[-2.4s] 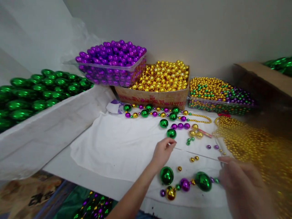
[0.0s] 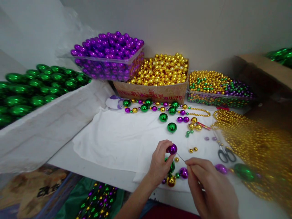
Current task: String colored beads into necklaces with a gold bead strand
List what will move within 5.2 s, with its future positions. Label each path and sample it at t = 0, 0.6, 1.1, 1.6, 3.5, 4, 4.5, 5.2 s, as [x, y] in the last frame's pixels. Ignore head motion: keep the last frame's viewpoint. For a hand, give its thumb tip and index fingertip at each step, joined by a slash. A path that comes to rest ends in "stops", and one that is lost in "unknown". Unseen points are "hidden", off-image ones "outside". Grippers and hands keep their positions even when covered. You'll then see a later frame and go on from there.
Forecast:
long thin beading needle: [181, 157] [173, 139] [163, 136] [164, 132] hidden [196, 153] [187, 157] [183, 155]
round purple bead: [172, 149] [181, 146] [177, 148] [180, 161] stops
large round green bead: [172, 128] [172, 128] [172, 128] [172, 128] [170, 133] [169, 144] stops
left hand: [173, 153]/[174, 145] [178, 159]/[186, 149] [172, 142]/[175, 148] [173, 138]/[176, 142] [176, 135]/[169, 130] [172, 152]/[168, 137] stops
right hand: [188, 174]/[184, 170] [188, 154]/[187, 157] [185, 151]/[183, 141] [181, 146]/[181, 149] unknown

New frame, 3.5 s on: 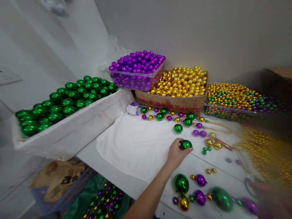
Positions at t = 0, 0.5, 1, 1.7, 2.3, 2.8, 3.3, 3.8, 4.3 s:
long thin beading needle: hidden [219, 176] [209, 178] [205, 175] [195, 169] [199, 170] [197, 169] [192, 168] [193, 144]
large round green bead: [185, 145] [184, 157] [182, 157] [183, 158] [186, 159] [186, 160] [186, 160] [188, 160] [206, 157]
left hand: [192, 149]/[185, 142] [188, 167]/[184, 150] [185, 166]/[182, 150] [186, 167]/[183, 151] [188, 169]/[186, 152] [189, 169]/[186, 152] [189, 169]/[186, 154] [190, 168]/[189, 153] [185, 160]/[185, 150]

